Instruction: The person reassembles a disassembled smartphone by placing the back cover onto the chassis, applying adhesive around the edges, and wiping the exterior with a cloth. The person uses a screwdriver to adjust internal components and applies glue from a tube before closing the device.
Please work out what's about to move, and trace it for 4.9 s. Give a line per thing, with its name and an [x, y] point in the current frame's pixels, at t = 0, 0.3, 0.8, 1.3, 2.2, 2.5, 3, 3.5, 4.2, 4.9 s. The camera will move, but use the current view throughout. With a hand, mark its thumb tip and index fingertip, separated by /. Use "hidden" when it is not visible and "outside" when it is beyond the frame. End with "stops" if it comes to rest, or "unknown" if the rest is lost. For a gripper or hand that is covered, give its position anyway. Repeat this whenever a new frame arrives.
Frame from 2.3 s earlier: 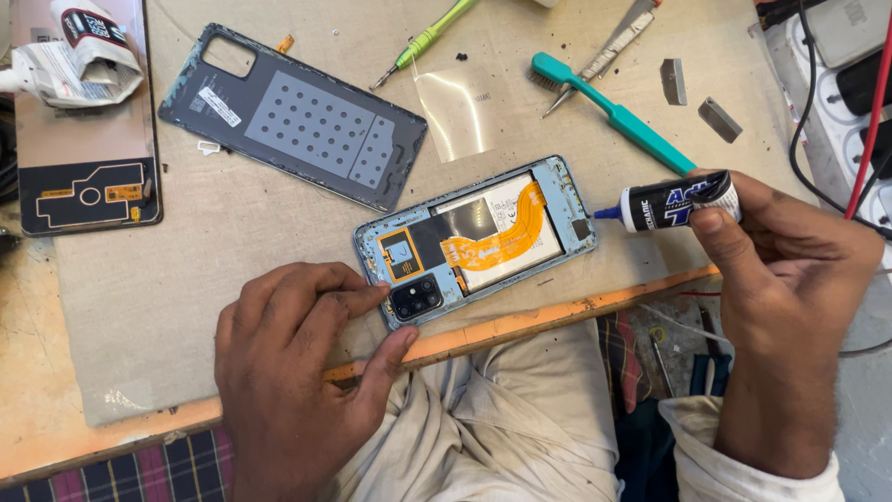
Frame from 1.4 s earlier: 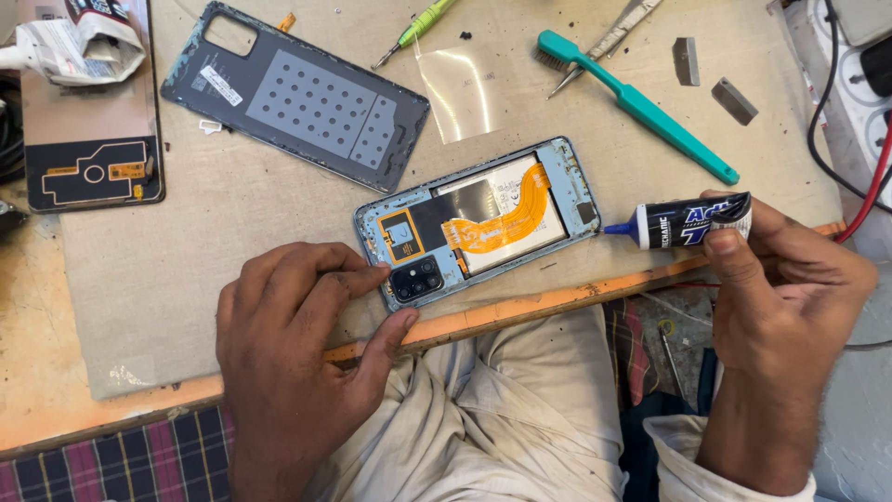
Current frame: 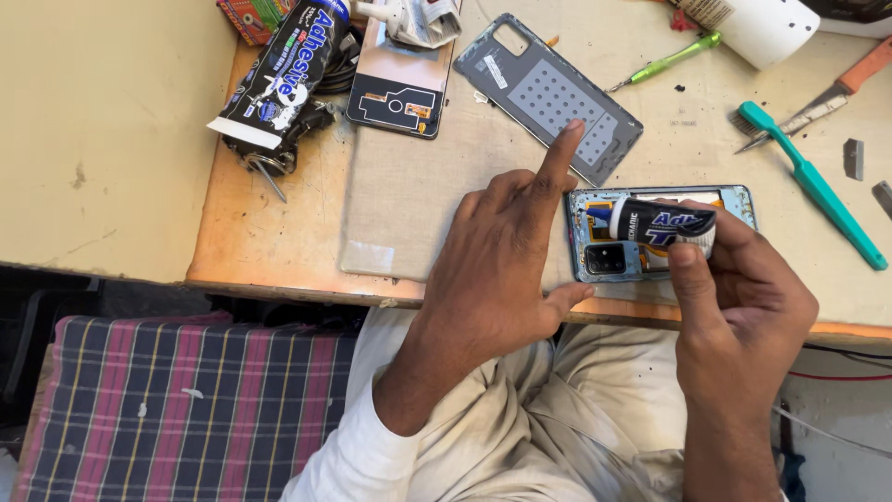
small black glue tube with blue nozzle: [659, 224] [650, 209] [643, 212] [644, 236] [645, 277] [652, 287] [659, 301] [688, 305] [732, 306] [789, 306]
right hand: [677, 240]/[691, 207] [666, 227]/[678, 191] [659, 228]/[673, 192] [657, 249]/[675, 213] [658, 291]/[678, 255] [665, 300]/[685, 261] [673, 306]/[692, 278] [701, 310]/[716, 292] [749, 316]/[768, 293] [808, 317]/[836, 294]

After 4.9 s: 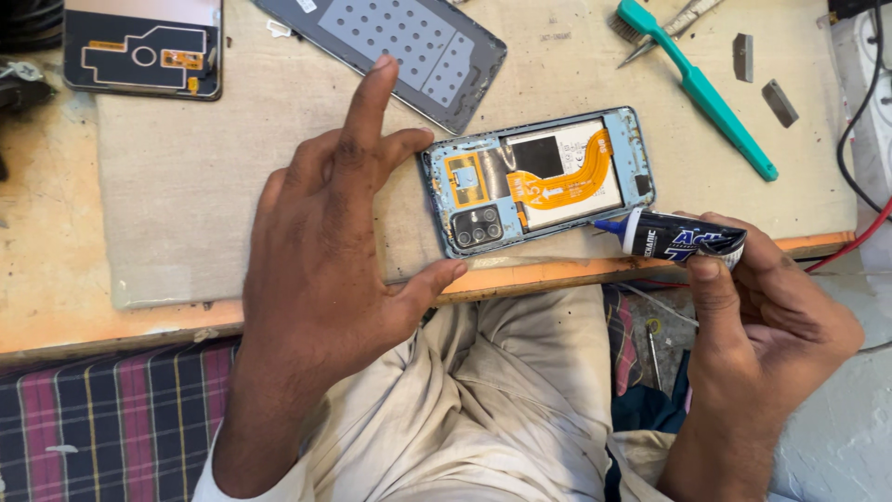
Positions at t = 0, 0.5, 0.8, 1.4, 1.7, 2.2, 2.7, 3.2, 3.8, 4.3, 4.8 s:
small black glue tube with blue nozzle: [680, 238] [733, 228] [791, 217] [780, 65] [766, 85] stops
blue phone back cover with grey inside: [379, 35] [379, 35] [379, 35] [379, 35] [379, 35] outside [587, 219] [568, 191] [561, 192] [558, 182] [553, 172]
left hand: [466, 274]/[372, 70] [465, 272]/[375, 67] [461, 270]/[375, 71] [450, 281]/[352, 61] [382, 211]/[284, 70] [350, 172]/[304, 79] [479, 252]/[455, 144] [468, 284]/[446, 176] [464, 266]/[447, 194] stops
right hand: [698, 250]/[724, 218] [753, 236]/[779, 208] [819, 231]/[837, 216] [782, 129]/[806, 83] [503, 85]/outside [480, 21]/outside [567, 293]/[565, 148] [536, 259]/[515, 158] [540, 257]/[513, 162] [532, 247]/[507, 180] [535, 241]/[512, 183]

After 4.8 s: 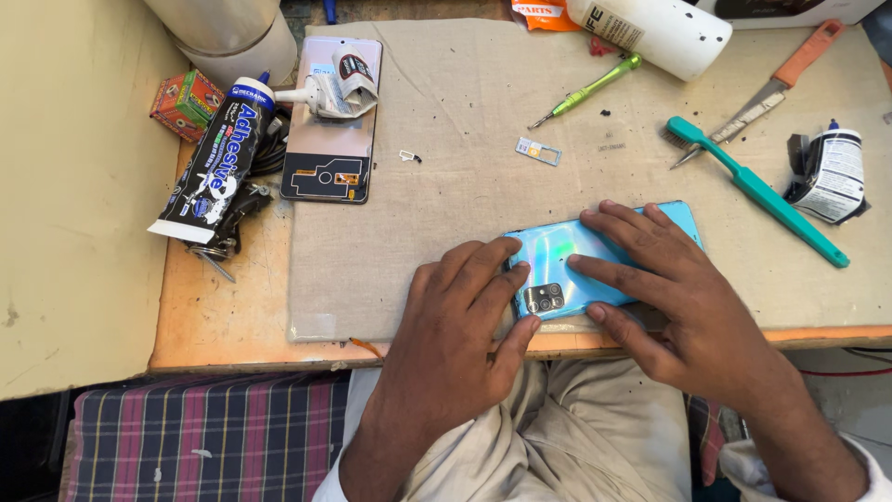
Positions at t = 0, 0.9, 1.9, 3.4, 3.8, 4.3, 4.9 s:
smartphone body: [604, 261] [586, 257] [606, 247] [589, 270] stops
blue phone back cover with grey inside: [604, 261] [594, 245] [619, 250] [590, 271] stops
dark teal cloth: hidden hidden outside outside [794, 501] [574, 450] [579, 488]
white spray bottle: [644, 25] [644, 25] [644, 25] [644, 25] [644, 25] outside [685, 422]
left hand: [532, 328]/[521, 272] [610, 354]/[584, 269] [617, 353]/[641, 268] outside [606, 388]/[612, 344] [473, 429]/[524, 411] [663, 489]/[629, 436]
right hand: [593, 313]/[573, 265] [641, 305]/[636, 247] outside outside [862, 449]/[849, 404] [556, 31]/outside [796, 318]/[758, 212]

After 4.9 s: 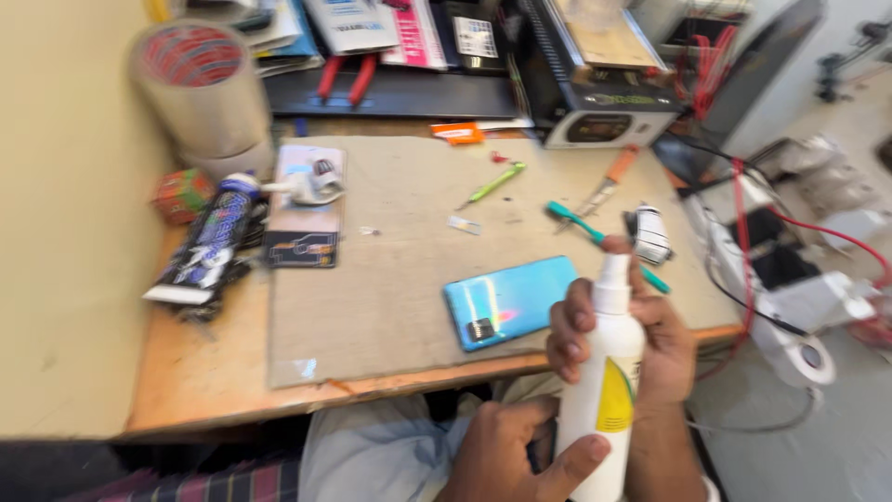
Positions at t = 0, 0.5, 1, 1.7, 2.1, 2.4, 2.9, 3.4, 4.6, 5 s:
smartphone body: [516, 301] [516, 301] [534, 321] [542, 298] [419, 388] [388, 398] [409, 366] [461, 383] [491, 389] [503, 390]
blue phone back cover with grey inside: [516, 301] [516, 301] [534, 321] hidden hidden hidden hidden hidden hidden hidden
dark teal cloth: [541, 463] [548, 487] [454, 479] [469, 483] outside outside outside outside outside outside
white spray bottle: [602, 390] [489, 357] [377, 247] [380, 268] [380, 268] [392, 266] [596, 471] [684, 418] [706, 465] [687, 459]
left hand: [598, 447]/[570, 426] [507, 400]/[483, 399] [397, 287]/[350, 269] [421, 351]/[378, 320] [427, 404]/[429, 372] [371, 403]/[383, 380] [427, 370]/[432, 360] [481, 389]/[485, 380] [517, 402]/[515, 389] [542, 414]/[530, 390]
right hand: [645, 302]/[613, 242] [559, 358]/[577, 247] [518, 387]/[507, 303] [565, 320]/[556, 291] [444, 316]/[454, 258] [361, 266]/[409, 150] outside/[565, 390] [643, 414]/[732, 358] [701, 479]/[727, 392] [805, 439]/[670, 416]

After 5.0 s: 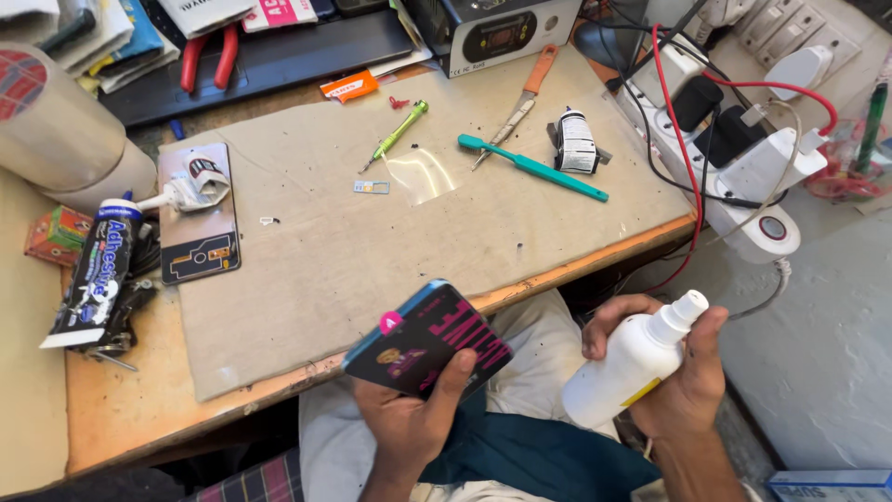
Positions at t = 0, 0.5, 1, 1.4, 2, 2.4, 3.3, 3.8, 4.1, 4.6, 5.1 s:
smartphone body: [429, 342] [463, 370] [496, 394] [516, 400] [515, 425] [497, 398] [515, 397] [513, 367] [538, 424] [472, 393] [501, 410]
blue phone back cover with grey inside: hidden [463, 368] [496, 394] [516, 400] [515, 425] [497, 398] [515, 396] [498, 395] [487, 394] [469, 393] [501, 410]
dark teal cloth: [537, 453] [515, 450] [549, 468] [598, 487] [623, 476] [543, 463] [555, 470] [512, 459] [495, 456] [534, 467] [585, 492]
white spray bottle: [630, 363] [612, 427] [616, 457] [606, 449] [593, 417] [605, 432] [628, 439] [581, 454] [592, 476] [621, 485] [589, 431]
left hand: [467, 356]/[450, 336] [495, 357]/[491, 339] [509, 375]/[521, 354] [513, 386]/[526, 364] [520, 414]/[531, 388] [516, 395]/[524, 363] [477, 408]/[499, 377] [530, 383]/[527, 387] [487, 402]/[537, 355] [463, 388]/[468, 373] [507, 413]/[506, 386]
right hand: [738, 315]/[612, 324] [688, 408]/[573, 416] [657, 416]/[581, 460] [629, 402]/[570, 429] [576, 356]/[555, 398] [585, 405]/[570, 437] [602, 382]/[594, 423] [532, 428]/[527, 420] [551, 465]/[545, 452] [600, 494]/[603, 487] [562, 443]/[579, 443]

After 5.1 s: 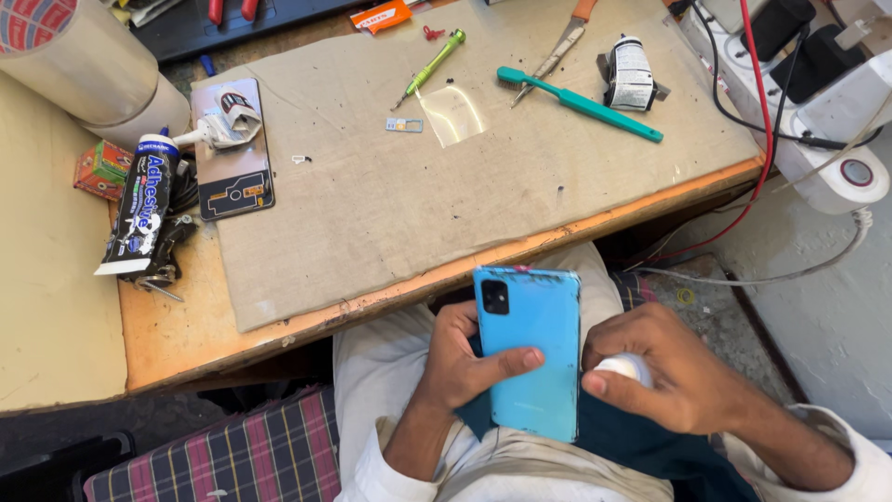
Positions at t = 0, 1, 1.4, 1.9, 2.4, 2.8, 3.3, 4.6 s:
smartphone body: [530, 353] [503, 295] [495, 327] [446, 322] [387, 218] [464, 163] [409, 213] [412, 237]
blue phone back cover with grey inside: [530, 353] [503, 295] [495, 327] [446, 322] [387, 218] [464, 163] [418, 215] [408, 244]
dark teal cloth: [613, 435] [557, 404] [594, 412] [515, 407] [662, 274] [551, 279] [538, 274] [537, 285]
white spray bottle: [623, 374] [615, 393] [644, 291] [359, 124] stops
left hand: [536, 356]/[536, 331] [493, 276]/[493, 267] [479, 306]/[481, 289] [415, 315]/[433, 301] [412, 222]/[388, 205] [483, 173]/[461, 155] [431, 208]/[411, 180] [438, 248]/[416, 223]
right hand: [592, 386]/[609, 389] [594, 370]/[588, 389] [620, 250]/[599, 282] [526, 279]/[518, 280] [665, 207]/[687, 184] [587, 167]/[577, 143] [501, 183]/[503, 161] [494, 223]/[491, 207]

